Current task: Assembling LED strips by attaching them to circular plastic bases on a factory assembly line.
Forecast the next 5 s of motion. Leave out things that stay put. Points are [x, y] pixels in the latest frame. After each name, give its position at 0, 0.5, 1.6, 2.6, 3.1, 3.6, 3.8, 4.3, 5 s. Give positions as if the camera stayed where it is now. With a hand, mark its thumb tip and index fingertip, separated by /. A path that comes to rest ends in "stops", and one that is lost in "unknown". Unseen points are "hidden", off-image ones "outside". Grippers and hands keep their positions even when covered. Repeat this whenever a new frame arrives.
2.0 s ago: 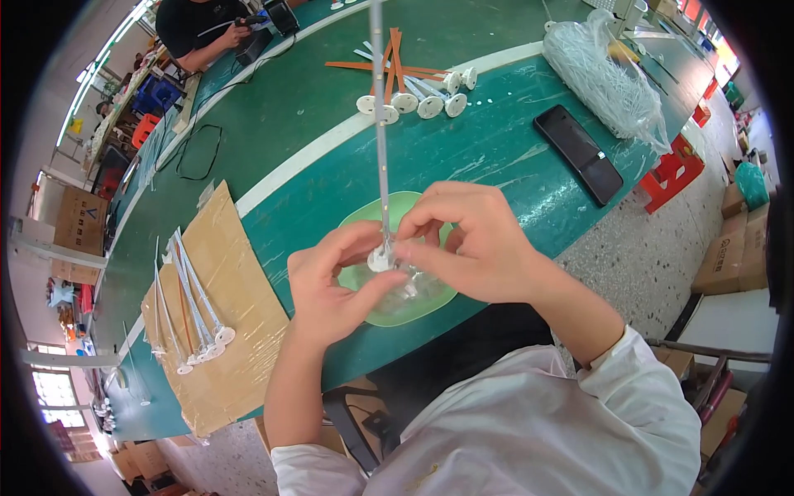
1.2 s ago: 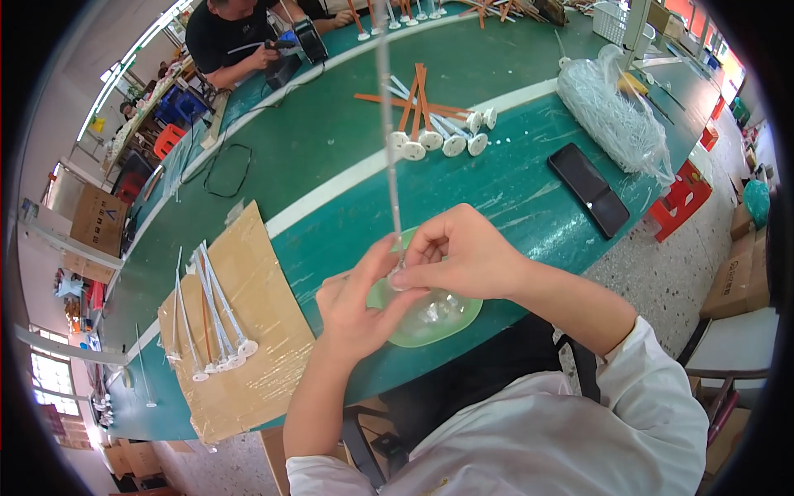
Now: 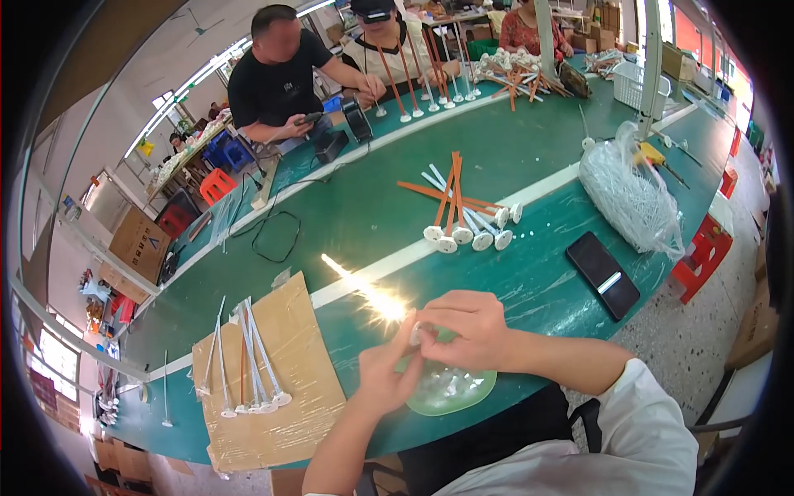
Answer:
left hand: [422, 352]/[413, 311] [413, 337]/[410, 311] [403, 330]/[396, 306] [399, 334]/[378, 305] [405, 339]/[389, 309] [418, 340]/[407, 312] [418, 337]/[404, 308] [415, 342]/[398, 309] [409, 339]/[394, 312]
right hand: [424, 330]/[424, 318] [421, 334]/[420, 326] [425, 364]/[420, 359] [423, 349]/[424, 347] [426, 343]/[424, 336] stops

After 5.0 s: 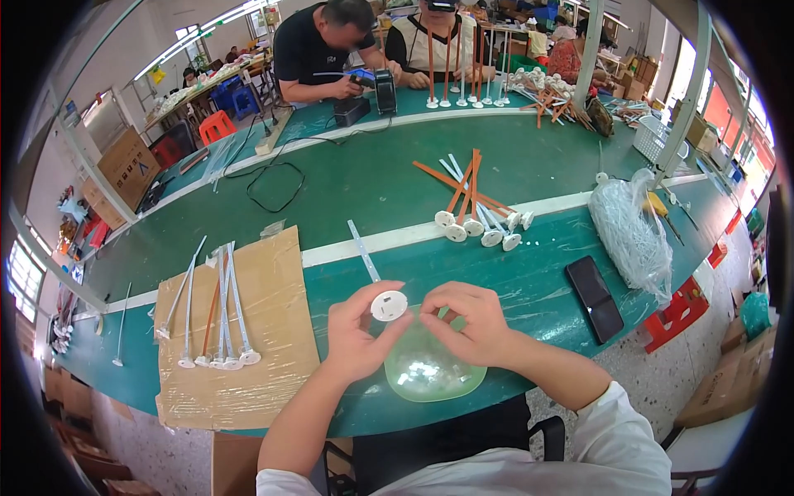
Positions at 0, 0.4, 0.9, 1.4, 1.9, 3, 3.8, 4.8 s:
LED strip with round white base: [370, 265] [355, 261] [357, 265] [357, 290] [349, 289] [378, 259] [304, 250] [252, 277]
left hand: [406, 317]/[398, 285] [407, 320]/[400, 295] [404, 320]/[397, 286] [398, 317]/[401, 275] [404, 324]/[408, 286] [402, 309]/[403, 282] [297, 265]/[308, 248] [271, 319]/[254, 304]
right hand: [427, 318]/[425, 309] [428, 316]/[427, 307] [430, 318]/[430, 310] [430, 317]/[436, 313] [426, 319]/[428, 312] [419, 325]/[412, 309] [438, 290]/[436, 277] [444, 217]/[435, 212]

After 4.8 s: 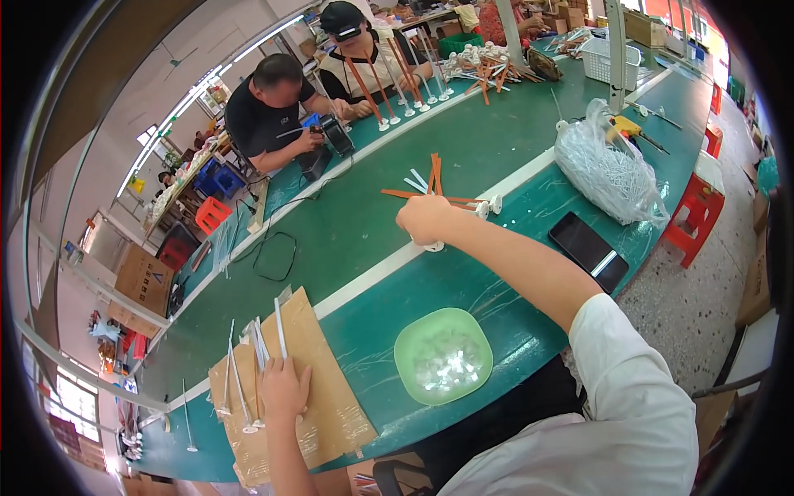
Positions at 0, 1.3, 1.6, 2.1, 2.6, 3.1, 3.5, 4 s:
LED strip with round white base: [283, 341] [281, 362] stops
LED strip with round white base: [429, 193] [334, 268] [332, 272] [304, 270] [369, 253] [342, 272] [359, 269] [396, 276]
left hand: [311, 370]/[293, 362] [402, 345]/[394, 348] [396, 336]/[388, 338] [394, 335]/[390, 347] [403, 337]/[404, 342] [394, 336]/[390, 342] [398, 339]/[397, 342] [413, 343]/[410, 346]
right hand: [426, 231]/[417, 229] [416, 336]/[408, 334] [417, 333]/[404, 327] [421, 336]/[414, 335] [421, 321]/[417, 318] [427, 254]/[432, 259] [414, 293]/[403, 282] [410, 329]/[411, 325]

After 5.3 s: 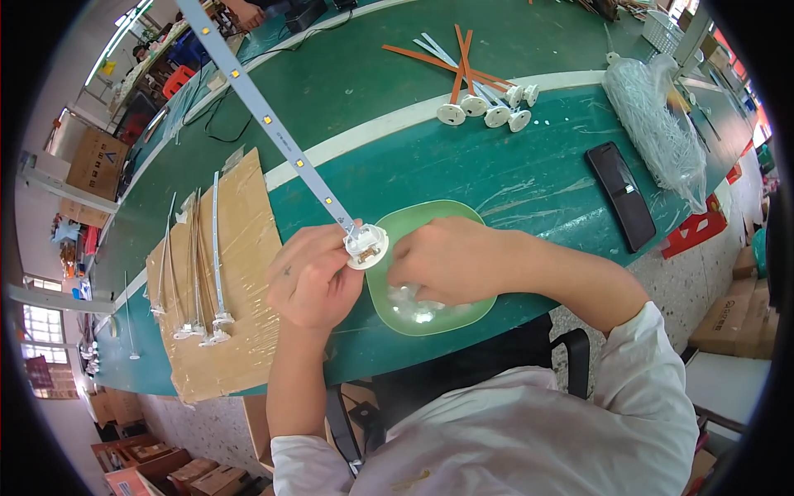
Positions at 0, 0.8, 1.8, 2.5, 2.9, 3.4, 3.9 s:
LED strip with round white base: [279, 134] [268, 132] [308, 155] [296, 189] [289, 190] [310, 197] [310, 215]
left hand: [370, 235]/[342, 249] [352, 230]/[338, 240] [336, 216]/[319, 192] [357, 225]/[348, 179] [356, 226]/[346, 181] [361, 234]/[345, 184] [369, 237]/[351, 189]
right hand: [426, 290]/[409, 280] [386, 259]/[374, 250] [385, 225]/[381, 213] [386, 219]/[387, 210] [383, 223]/[379, 213] [384, 227]/[383, 216] [390, 228]/[391, 221]

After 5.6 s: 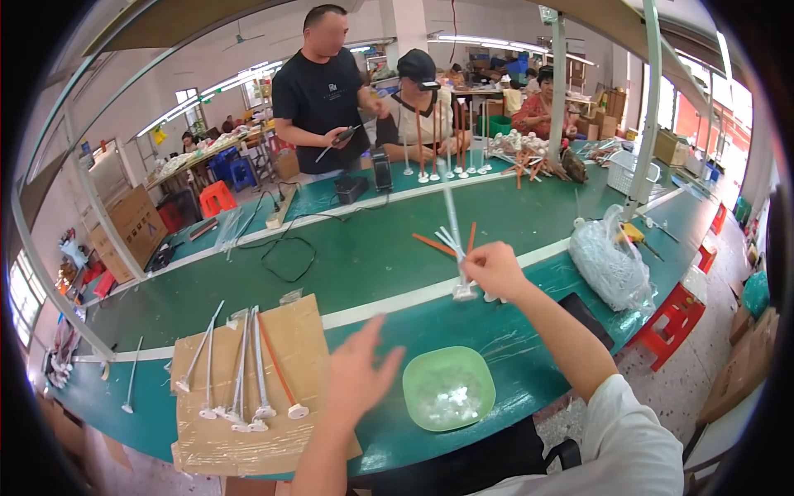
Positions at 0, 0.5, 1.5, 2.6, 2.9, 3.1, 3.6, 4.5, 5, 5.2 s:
LED strip with round white base: [457, 242] [370, 255] [370, 270] [373, 287] [385, 304] [386, 314] [394, 318] [402, 296] [402, 288] [407, 287]
left hand: [393, 351]/[376, 321] [407, 358]/[407, 335] [417, 369]/[420, 345] [392, 347]/[388, 329] [394, 350]/[389, 334] [394, 349]/[385, 321] [395, 347]/[388, 326] [400, 344]/[394, 324] [402, 367]/[408, 342] [401, 372]/[405, 347]
right hand: [459, 266]/[461, 266] [430, 344]/[428, 334] [434, 362]/[429, 353] [393, 304]/[386, 289] [382, 337]/[372, 323] [388, 331]/[378, 325] [395, 331]/[388, 324] [400, 314]/[395, 304] [438, 350]/[450, 340] [433, 367]/[434, 363]

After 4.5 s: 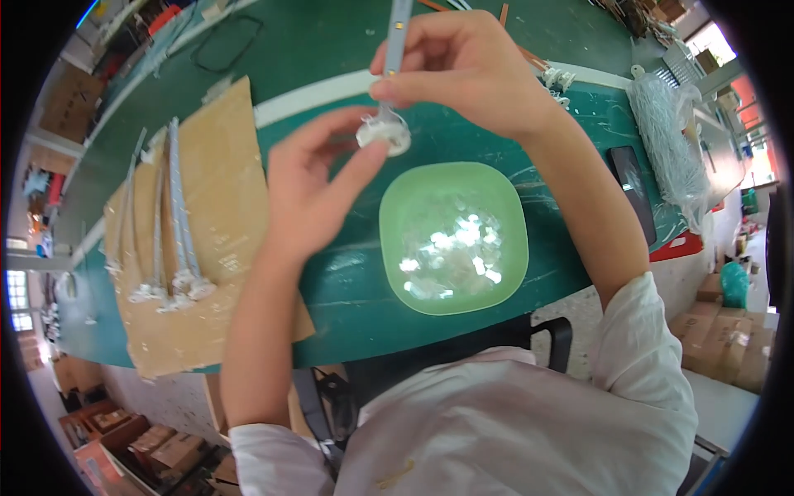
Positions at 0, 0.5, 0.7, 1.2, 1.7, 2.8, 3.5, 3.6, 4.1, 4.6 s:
LED strip with round white base: [395, 60] [388, 36] [400, 37] [415, 46] [296, 50] [345, 104] [374, 32] [374, 25] [359, 13] [369, 12]
left hand: [382, 150]/[374, 114] [384, 208]/[400, 153] [382, 217]/[393, 161] [395, 212]/[399, 161] [369, 158]/[367, 132] [360, 130]/[349, 125] [370, 190]/[358, 135] [377, 190]/[366, 136] [375, 191]/[360, 138] [387, 197]/[354, 124]
right hand: [387, 93]/[379, 76] [463, 179]/[497, 166] [446, 210]/[455, 208] [450, 212]/[454, 203] [386, 115]/[378, 71] [368, 120]/[358, 105] [386, 71]/[381, 54] [382, 70]/[380, 52] [371, 78]/[364, 60] [380, 91]/[378, 77]

